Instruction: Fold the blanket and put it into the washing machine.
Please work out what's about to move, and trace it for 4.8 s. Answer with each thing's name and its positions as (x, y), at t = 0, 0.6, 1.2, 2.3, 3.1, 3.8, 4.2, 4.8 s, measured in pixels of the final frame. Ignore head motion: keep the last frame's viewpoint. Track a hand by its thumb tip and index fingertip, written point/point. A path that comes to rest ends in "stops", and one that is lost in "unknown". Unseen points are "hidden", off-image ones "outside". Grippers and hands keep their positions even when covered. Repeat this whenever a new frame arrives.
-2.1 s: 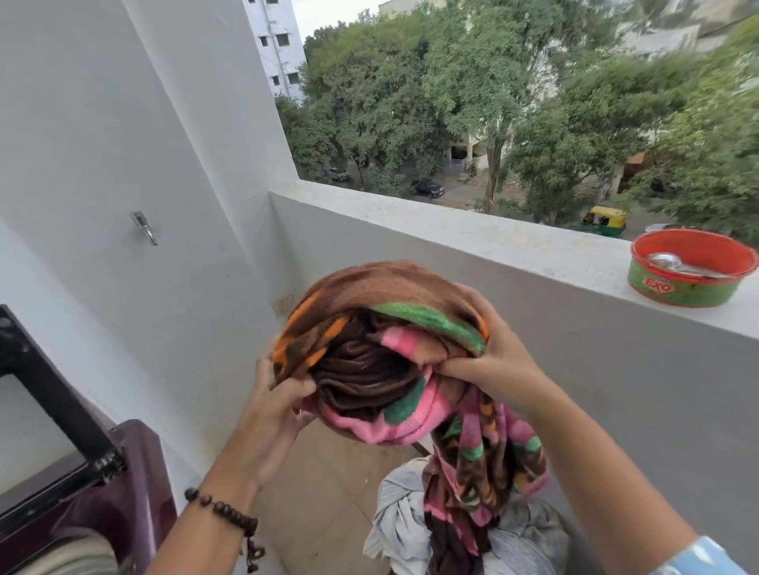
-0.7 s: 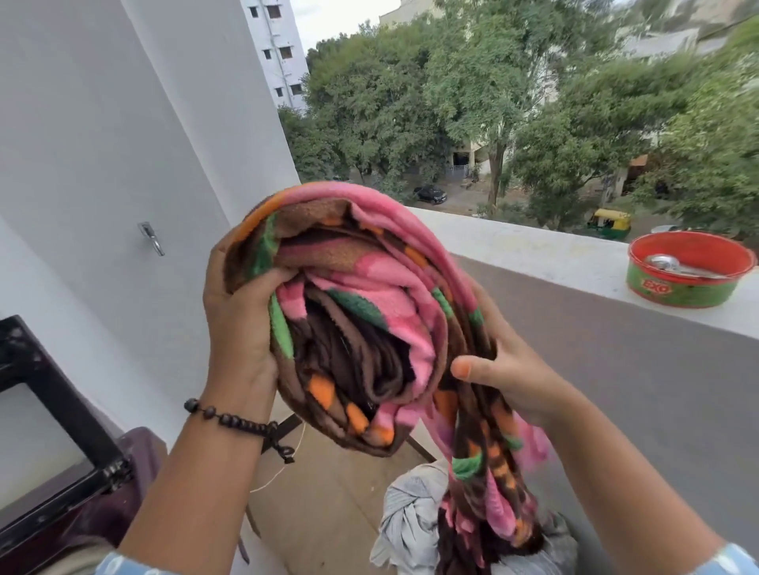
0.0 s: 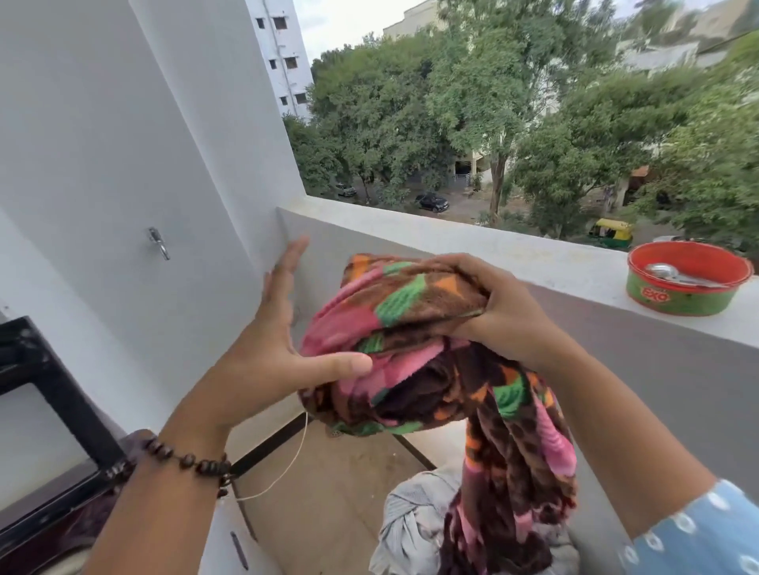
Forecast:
brown and pink floral blanket: (415, 356) (381, 332) (389, 326) (362, 325) (388, 420) (336, 413) (230, 453) outside
left hand: (374, 372)/(310, 231) (331, 279)/(285, 219) (269, 300)/(231, 250) (304, 290)/(258, 267) (372, 350)/(353, 303) (238, 352)/(212, 331) (41, 436)/(17, 409) outside
right hand: (432, 335)/(423, 272) (446, 367)/(439, 276) (458, 331)/(462, 262) (442, 350)/(437, 297) (423, 372)/(407, 293) (404, 383)/(394, 340) (257, 414)/(249, 370) outside

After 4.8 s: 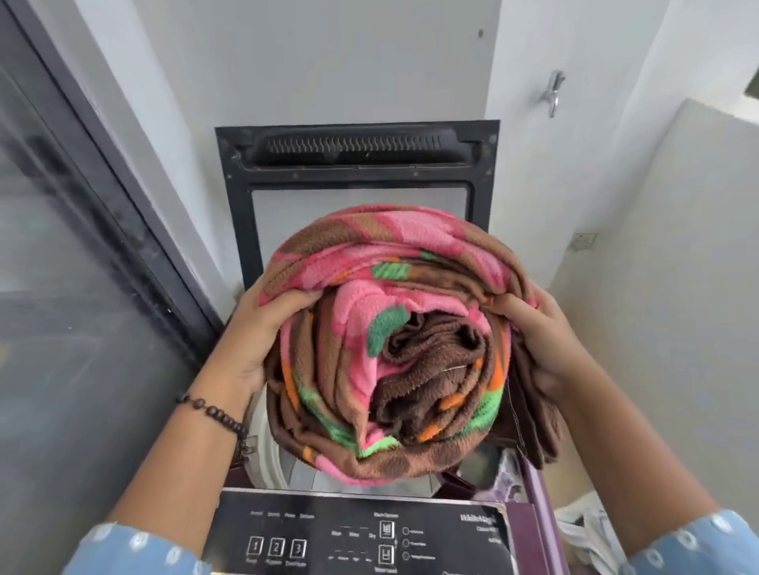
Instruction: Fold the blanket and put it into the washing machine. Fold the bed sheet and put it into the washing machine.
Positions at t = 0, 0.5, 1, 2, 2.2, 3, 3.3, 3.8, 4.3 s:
brown and pink floral blanket: (397, 350) (358, 414) (368, 439) (369, 505) (370, 499) (331, 459) (331, 459) hidden hidden
left hand: (330, 296)/(322, 263) (303, 346)/(286, 329) (304, 432)/(314, 388) (361, 440)/(368, 417) (365, 440)/(372, 412) (563, 424)/(580, 380) (675, 497)/(679, 443) outside/(738, 509) outside/(690, 547)
right hand: (478, 302)/(471, 279) (403, 362)/(405, 346) (408, 417)/(400, 414) (379, 431)/(371, 422) (380, 434)/(374, 423) (554, 410)/(543, 407) (673, 479)/(661, 469) outside/(757, 538) outside/(705, 563)

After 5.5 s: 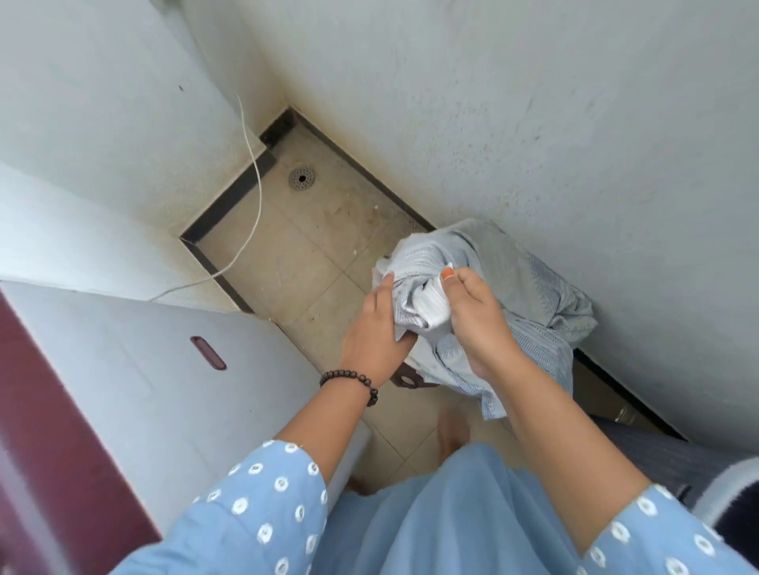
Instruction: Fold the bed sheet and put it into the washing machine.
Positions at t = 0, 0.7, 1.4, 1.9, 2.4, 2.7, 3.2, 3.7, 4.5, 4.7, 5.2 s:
light grey patterned bed sheet: (480, 308) (493, 337) (463, 342) (500, 301) (473, 321) (453, 327) (596, 227) (449, 353) (494, 345) (499, 332) (533, 272)
left hand: (416, 328)/(390, 268) (377, 218)/(377, 201) (309, 90)/(354, 74) (292, 265)/(307, 284) unknown

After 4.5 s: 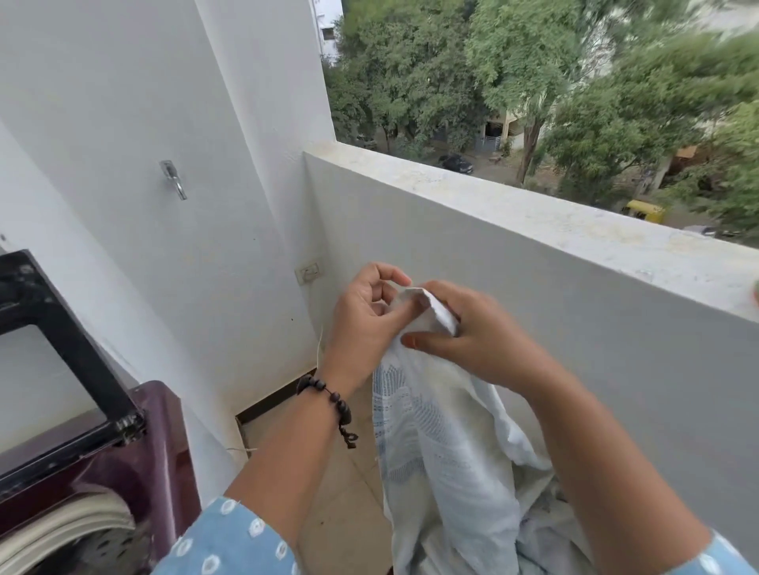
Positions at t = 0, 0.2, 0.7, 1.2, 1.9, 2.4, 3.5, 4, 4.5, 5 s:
light grey patterned bed sheet: (463, 462) (468, 453) (489, 423) (409, 398) (404, 447) (500, 411) (564, 368) (504, 399) (491, 398) (527, 366)
left hand: (430, 287)/(410, 284) (435, 323)/(431, 315) (420, 408)/(421, 433) (377, 208)/(376, 221) (419, 365)/(419, 358) (431, 341)/(441, 356) (465, 436)/(443, 465) (549, 217)/(512, 226) (458, 395)/(450, 380) (442, 369)/(438, 359)
right hand: (402, 334)/(404, 307) (434, 283)/(445, 310) (514, 183)/(509, 218) (485, 202)/(485, 211) (419, 264)/(411, 268) (674, 205)/(649, 211) (640, 133)/(645, 133) (510, 262)/(501, 243) (491, 281)/(484, 267) (582, 194)/(592, 170)

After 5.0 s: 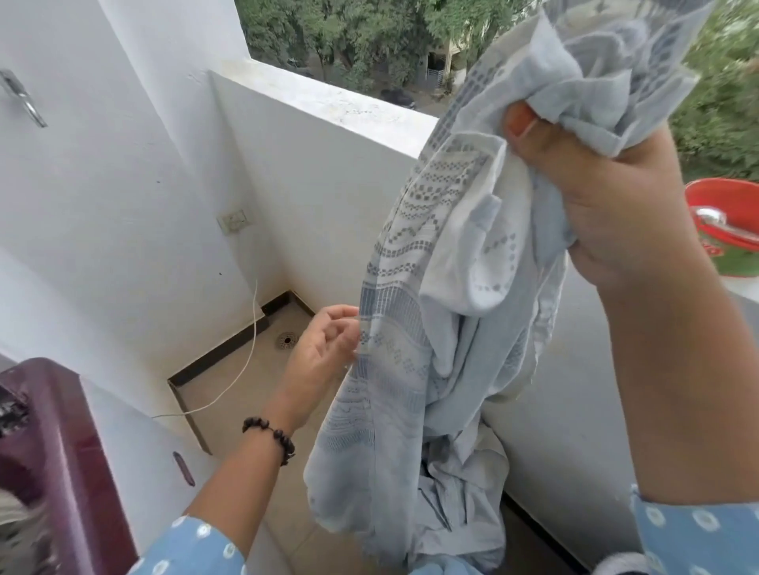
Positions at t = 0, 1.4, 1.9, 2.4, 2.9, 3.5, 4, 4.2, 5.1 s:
light grey patterned bed sheet: (451, 320) (442, 339) (450, 362) (480, 323) (414, 369) (449, 321) (413, 369) (409, 350) (432, 422)
left hand: (366, 327)/(365, 314) (366, 258)/(388, 266) (426, 260)/(399, 240) (307, 303)/(317, 323) (395, 179)/(408, 158) (295, 263)/(304, 233) (431, 301)/(424, 243) (411, 234)/(395, 200) (437, 394)/(432, 237)
right hand: (512, 118)/(524, 85) (497, 167)/(496, 146) (442, 240)/(442, 212) (614, 74)/(641, 44) (372, 292)/(364, 250) (472, 180)/(473, 146) (381, 204)/(367, 172) (392, 307)/(415, 204) (414, 330)/(418, 319)

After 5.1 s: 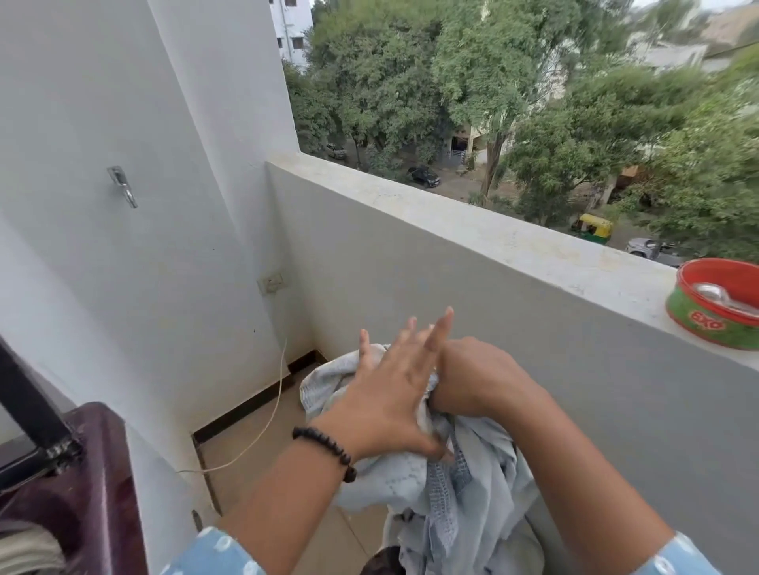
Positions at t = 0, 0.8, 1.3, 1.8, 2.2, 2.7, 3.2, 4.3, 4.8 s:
light grey patterned bed sheet: (451, 480) (463, 398) (446, 382) (429, 366) (458, 378) (453, 442) (429, 388) (440, 404) (417, 410)
left hand: (455, 451)/(448, 306) (377, 316)/(374, 272) unknown
right hand: (435, 389)/(438, 378) (488, 329)/(477, 315) unknown

